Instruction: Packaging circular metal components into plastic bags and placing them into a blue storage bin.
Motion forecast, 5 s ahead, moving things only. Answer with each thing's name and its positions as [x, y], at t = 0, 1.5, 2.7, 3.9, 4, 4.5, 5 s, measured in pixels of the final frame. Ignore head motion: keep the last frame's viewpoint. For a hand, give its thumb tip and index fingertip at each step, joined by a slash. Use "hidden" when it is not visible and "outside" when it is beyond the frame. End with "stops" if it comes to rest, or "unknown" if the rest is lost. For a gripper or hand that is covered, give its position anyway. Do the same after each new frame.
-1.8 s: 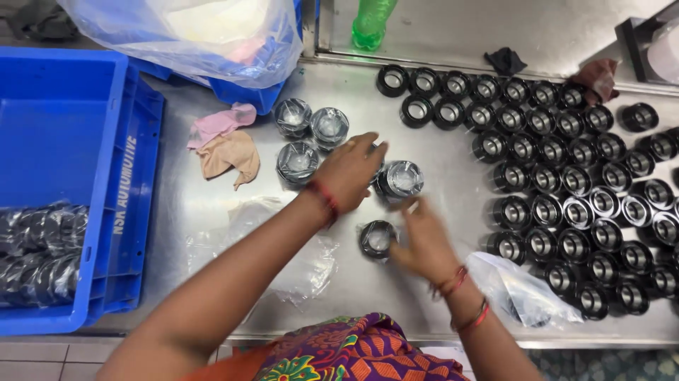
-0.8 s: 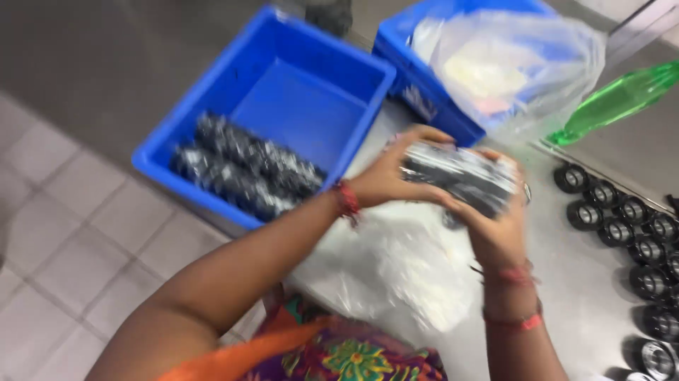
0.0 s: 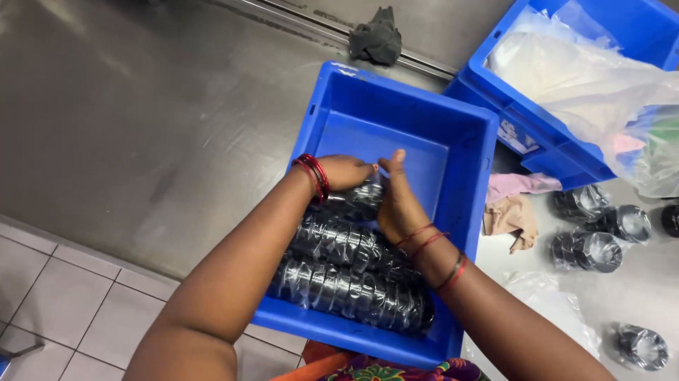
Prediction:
stack of wrapped black rings: [352, 197] [312, 186] stops
stack of wrapped black rings: [596, 246] [609, 275] [489, 195] [411, 210] [419, 213] [409, 208] [398, 205]
black ring wrapped in plastic: [584, 202] [584, 202] [584, 202] [584, 202] [584, 202] [580, 194] [479, 198]
left hand: [375, 169]/[362, 181] [611, 236]/[644, 232] [464, 155]/[477, 165] [422, 234]/[432, 201] [425, 237]/[434, 206] [433, 241]/[431, 204] [423, 237]/[428, 205]
right hand: [403, 157]/[374, 165] [617, 295]/[640, 266] [488, 228]/[530, 175] [435, 185]/[442, 187] [435, 216]/[438, 193] [555, 200]/[592, 181] [475, 230]/[483, 177]

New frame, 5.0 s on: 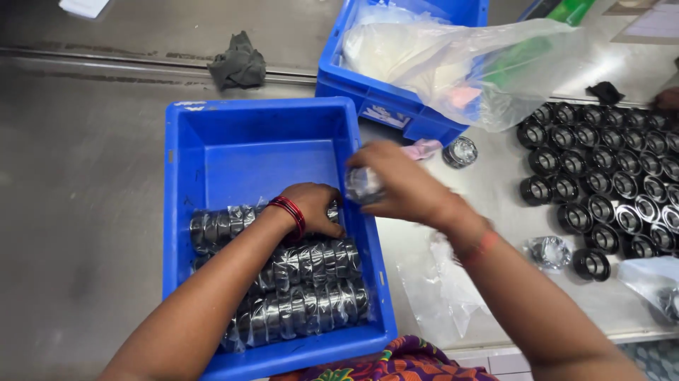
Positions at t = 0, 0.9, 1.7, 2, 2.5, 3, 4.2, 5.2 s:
black ring wrapped in plastic: [550, 253] [555, 254] [511, 215] stops
stack of wrapped black rings: [308, 215] [325, 226] stops
black ring wrapped in plastic: [364, 185] [363, 220] hidden hidden hidden hidden hidden hidden
black metal ring: [591, 265] [591, 265] [591, 265] [601, 269] [552, 285] [530, 274] [545, 263] [604, 273]
small clear plastic bag: [446, 280] [446, 280] [446, 280] [472, 281] [481, 286] [487, 289] [470, 284] [483, 287]
left hand: [339, 236]/[337, 205] [370, 236]/[357, 190] [544, 279]/[542, 280] [553, 279]/[552, 276] [551, 283]/[552, 279] [554, 271]/[555, 267] [503, 263]/[500, 262] [521, 274]/[521, 272]
right hand: [373, 214]/[358, 166] [547, 267]/[579, 251] [627, 289]/[625, 284] [610, 285]/[638, 271] [581, 295]/[567, 263] [557, 285]/[550, 269] [565, 277]/[566, 265] [564, 301]/[570, 294]

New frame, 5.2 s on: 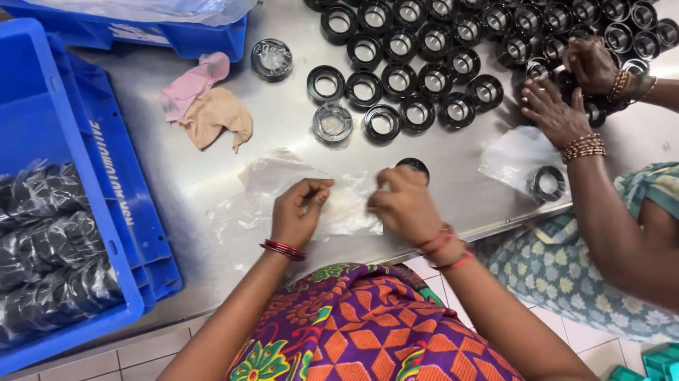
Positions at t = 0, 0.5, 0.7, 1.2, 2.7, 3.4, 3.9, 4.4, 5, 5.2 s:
black metal ring: [412, 171] [386, 191] [350, 195] [332, 193] hidden [333, 135] [320, 167] [331, 111] stops
small clear plastic bag: [345, 206] [354, 207] [347, 210] [329, 203] [314, 178] [333, 135] [320, 173] [331, 111] [333, 117] [333, 117]
small clear plastic bag: hidden hidden hidden hidden hidden hidden [295, 191] [295, 191] [285, 209] [265, 221]
left hand: [324, 192]/[327, 189] [344, 198]/[345, 195] [332, 194]/[332, 190] [321, 198]/[321, 195] [281, 165]/[283, 167] [309, 124]/[312, 121] [308, 189]/[307, 175] [291, 182]/[285, 155] [300, 200]/[287, 174] [275, 201]/[266, 179]
right hand: [372, 211]/[374, 204] [386, 207]/[386, 162] [350, 196]/[362, 178] [334, 221]/[339, 173] [329, 198]/[332, 153] [318, 187]/[325, 120] [325, 170]/[319, 159] [343, 122]/[336, 104] [344, 219]/[355, 196] [327, 228]/[338, 207]

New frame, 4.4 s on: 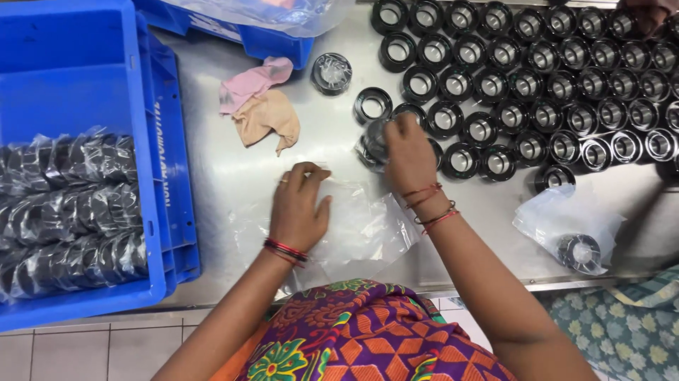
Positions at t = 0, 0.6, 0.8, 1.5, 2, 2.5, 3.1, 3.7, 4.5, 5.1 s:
black metal ring: [460, 161] [460, 161] [460, 161] [460, 161] [460, 161] [460, 161] [442, 196] [368, 205] [375, 196] [389, 164]
small clear plastic bag: [366, 224] [337, 241] [319, 250] [297, 267] [305, 248] [340, 249] [352, 242] [352, 225] [374, 193] [386, 164]
left hand: [329, 200]/[329, 173] [332, 219]/[325, 190] [308, 214]/[304, 191] [325, 231]/[308, 197] [327, 221]/[319, 214] [351, 222]/[350, 209] [368, 212]/[365, 211] [360, 208]/[363, 201] [372, 193]/[372, 187] [366, 192]/[372, 181]
right hand: [390, 151]/[387, 132] [370, 246]/[385, 225] [351, 251]/[366, 232] [338, 223]/[335, 222] [334, 227]/[340, 227] [359, 222]/[366, 221] [421, 205]/[465, 176] [385, 224]/[386, 202] [356, 218]/[366, 169] [389, 173]/[390, 168]

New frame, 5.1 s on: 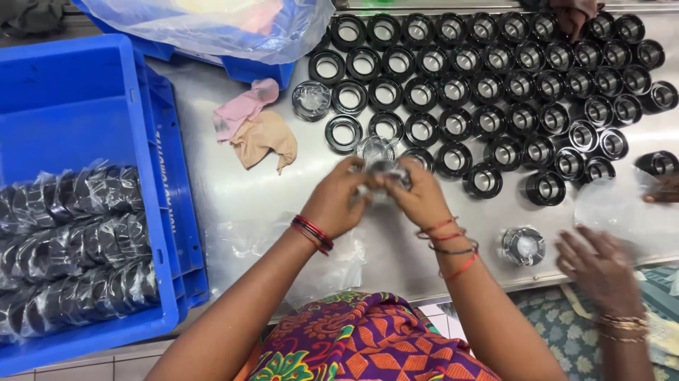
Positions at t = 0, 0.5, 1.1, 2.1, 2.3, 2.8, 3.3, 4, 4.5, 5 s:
black ring wrapped in plastic: [375, 152] [385, 163] [391, 174] [208, 126] stops
black metal ring: [375, 149] [385, 159] [390, 171] [206, 120] stops
black metal ring: [386, 176] [384, 154] [387, 168] [203, 115] stops
small clear plastic bag: [384, 177] [385, 156] [389, 170] [204, 117] stops
small clear plastic bag: [331, 265] [331, 265] [331, 265] [339, 237] [349, 242] [341, 234] [318, 216] [345, 225] [357, 229] [355, 228]
left hand: [366, 204]/[371, 193] [384, 194]/[384, 130] [373, 180]/[379, 142] [331, 244]/[329, 243] [339, 243]/[342, 238] [333, 204]/[324, 180] [276, 165]/[273, 166] [343, 211]/[347, 202] [364, 214]/[366, 204] [377, 197]/[376, 200]
right hand: [386, 183]/[387, 178] [429, 183]/[412, 162] [424, 179]/[412, 172] [366, 228]/[369, 221] [374, 218]/[375, 214] [347, 206]/[354, 205] [343, 219]/[324, 195] [357, 199]/[366, 212] [371, 201]/[376, 207] [414, 197]/[418, 203]

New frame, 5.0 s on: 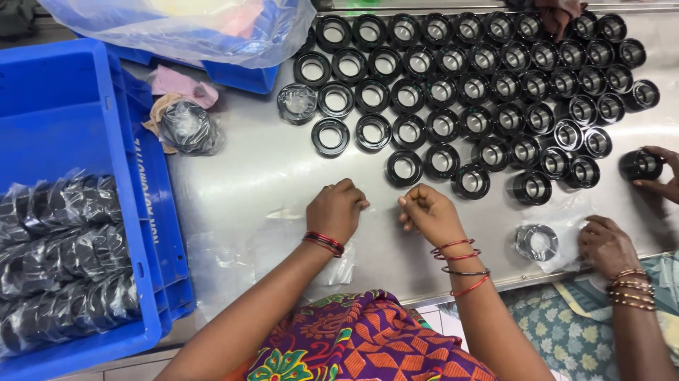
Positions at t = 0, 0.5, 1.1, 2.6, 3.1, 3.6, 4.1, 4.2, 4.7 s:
left hand: [364, 202]/[362, 205] [360, 219]/[355, 205] [353, 214]/[351, 191] [350, 224]/[353, 210] [349, 221]/[347, 212] [350, 212]/[344, 210] [355, 211]/[341, 188] [349, 213]/[337, 187] [328, 215]/[333, 168]
right hand: [402, 201]/[405, 206] [366, 211]/[363, 215] [362, 213]/[362, 216] [365, 218]/[364, 217] [364, 237]/[363, 216] [357, 235]/[360, 232] [355, 222]/[364, 225] [360, 220]/[368, 224] [392, 190]/[421, 156]

